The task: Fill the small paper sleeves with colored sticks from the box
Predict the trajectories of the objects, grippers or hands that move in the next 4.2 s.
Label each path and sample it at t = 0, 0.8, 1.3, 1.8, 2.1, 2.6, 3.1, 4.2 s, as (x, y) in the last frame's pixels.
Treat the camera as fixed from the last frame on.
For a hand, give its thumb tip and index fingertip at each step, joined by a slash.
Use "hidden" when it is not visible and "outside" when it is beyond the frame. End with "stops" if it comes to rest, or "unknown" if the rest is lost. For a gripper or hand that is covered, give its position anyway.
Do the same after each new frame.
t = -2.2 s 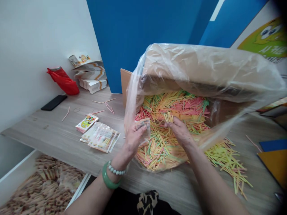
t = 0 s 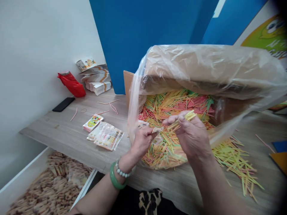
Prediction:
small printed sleeve: (157, 134) (153, 132) (154, 132) (158, 137) (158, 137) (158, 131) (151, 134) (110, 134)
bunch of mostly yellow sticks: (184, 119) (184, 128) (179, 127) (175, 122) (169, 125) (163, 127) (152, 133) hidden
left hand: (159, 133)/(154, 142) (154, 132)/(153, 140) (157, 132)/(151, 141) (161, 135)/(154, 143) (162, 135)/(153, 143) (160, 132)/(162, 137) (153, 131)/(155, 132) (115, 131)/(113, 126)
right hand: (178, 116)/(180, 118) (173, 125)/(176, 123) (170, 126)/(171, 127) (167, 119)/(170, 119) (162, 122)/(165, 122) (158, 127)/(155, 126) (156, 135)/(154, 132) (153, 132)/(152, 137)

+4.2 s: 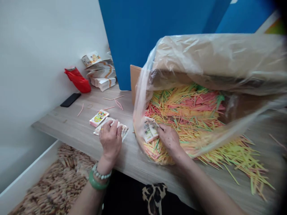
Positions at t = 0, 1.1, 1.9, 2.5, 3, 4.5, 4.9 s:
small printed sleeve: (117, 129) (117, 135) stops
small printed sleeve: (151, 130) (149, 129) (149, 129) (148, 130) (167, 127) hidden (163, 135)
bunch of green and orange sticks: hidden hidden hidden hidden (176, 124) (176, 124) (183, 121)
left hand: (122, 126)/(120, 122) (154, 127)/(152, 124) (152, 125)/(151, 122) (153, 124)/(152, 122) (168, 125)/(171, 124) unknown
right hand: (160, 128)/(158, 133) (162, 140)/(159, 142) (175, 131)/(172, 134) (174, 127)/(171, 125) (167, 125)/(167, 123) (177, 122)/(177, 123) (184, 114)/(184, 116)

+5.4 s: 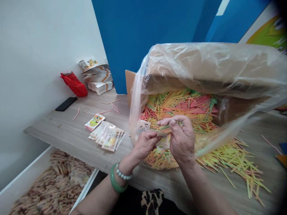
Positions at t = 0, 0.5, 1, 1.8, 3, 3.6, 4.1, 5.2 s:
small printed sleeve: (161, 137) (162, 137) (156, 133) (117, 134) (121, 138) stops
small printed sleeve: hidden hidden hidden (145, 134) (145, 134) (143, 131) (144, 131) (172, 135)
bunch of green and orange sticks: (169, 127) (163, 132) (157, 130) hidden hidden hidden hidden hidden
left hand: (167, 136)/(158, 145) (165, 136)/(161, 141) (155, 129)/(158, 132) (119, 129)/(120, 132) (150, 130)/(149, 130) (146, 126)/(144, 124) (147, 125)/(145, 123) (174, 132)/(177, 134)
right hand: (171, 121)/(171, 122) (163, 124)/(161, 127) (160, 133)/(157, 126) (152, 135)/(154, 138) (155, 152)/(146, 152) (153, 149)/(151, 149) (147, 149)/(145, 146) (160, 131)/(160, 132)

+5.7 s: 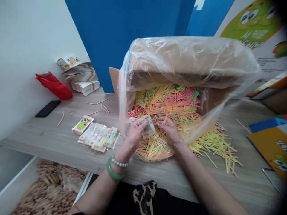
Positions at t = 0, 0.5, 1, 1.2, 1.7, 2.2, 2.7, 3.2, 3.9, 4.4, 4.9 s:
small printed sleeve: (147, 126) (150, 133) (152, 138) (151, 134) (153, 132) (147, 133) (151, 132) (149, 135) (147, 128) (146, 126) (128, 137)
bunch of orange and pink sticks: (165, 120) (161, 125) (165, 120) (165, 119) (165, 117) (163, 123) (165, 117) (160, 122) (152, 122) (148, 125) hidden
left hand: (151, 121)/(150, 121) (153, 130)/(152, 130) (155, 131)/(151, 138) (155, 133)/(147, 139) (158, 134)/(151, 140) (152, 131)/(145, 138) (155, 132)/(148, 140) (156, 134)/(152, 139) (153, 123)/(155, 124) (152, 122)/(152, 122) (137, 132)/(138, 135)
right hand: (157, 123)/(159, 120) (160, 124)/(159, 125) (162, 119)/(161, 121) (163, 119)/(162, 121) (162, 113)/(163, 115) (159, 121)/(162, 122) (162, 113)/(166, 114) (156, 118)/(159, 120) (153, 119)/(150, 117) (155, 123)/(155, 126) (136, 137)/(140, 138)

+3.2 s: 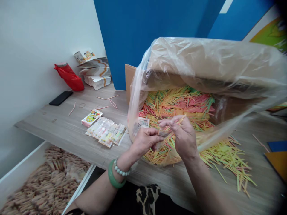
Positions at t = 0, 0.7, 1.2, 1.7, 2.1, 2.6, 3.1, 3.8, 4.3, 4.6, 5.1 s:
small printed sleeve: (119, 134) (119, 134) (119, 134) (119, 134) (119, 134) (113, 140) (114, 133) (115, 137) stops
small printed sleeve: (162, 137) (160, 130) (159, 127) (141, 135) (104, 131) (105, 131) (101, 129) (105, 131) stops
small printed sleeve: hidden hidden hidden hidden (142, 134) (142, 134) (142, 131) (151, 127) (145, 130) stops
bunch of orange and pink sticks: (174, 125) (163, 124) (159, 127) hidden hidden hidden hidden hidden hidden hidden hidden
left hand: (166, 137)/(161, 141) (165, 126)/(166, 126) (164, 124)/(163, 124) (149, 133)/(148, 136) (111, 127)/(113, 129) (109, 125)/(109, 121) (117, 140)/(117, 135) (157, 126)/(153, 126) (151, 132)/(149, 124) stops
right hand: (170, 120)/(172, 123) (165, 121)/(161, 119) (166, 126)/(166, 129) (145, 137)/(149, 139) (124, 147)/(121, 144) (118, 139)/(115, 133) (144, 133)/(146, 128) (164, 133)/(164, 134) (167, 132)/(166, 127) (165, 136)/(162, 126) (154, 130)/(153, 129)

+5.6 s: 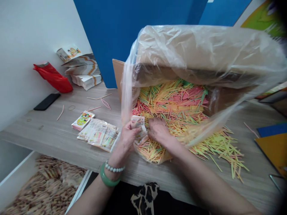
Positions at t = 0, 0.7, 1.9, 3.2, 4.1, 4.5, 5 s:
small printed sleeve: (139, 130) (142, 125) (157, 130) (157, 138) (153, 139) (153, 140) (155, 140)
bunch of yellow and orange sticks: hidden (171, 116) (170, 120) (170, 119) (168, 122) (165, 122) (164, 122)
left hand: (144, 128)/(141, 123) (148, 123)/(146, 122) (159, 125)/(158, 127) (161, 128)/(158, 134) (158, 129)/(155, 135) (158, 131)/(157, 135) (158, 131)/(161, 135)
right hand: (153, 128)/(151, 124) (166, 119)/(166, 117) (166, 122)/(165, 123) (170, 115)/(166, 118) (170, 115)/(168, 118) (165, 115)/(164, 119) (165, 112)/(165, 115)

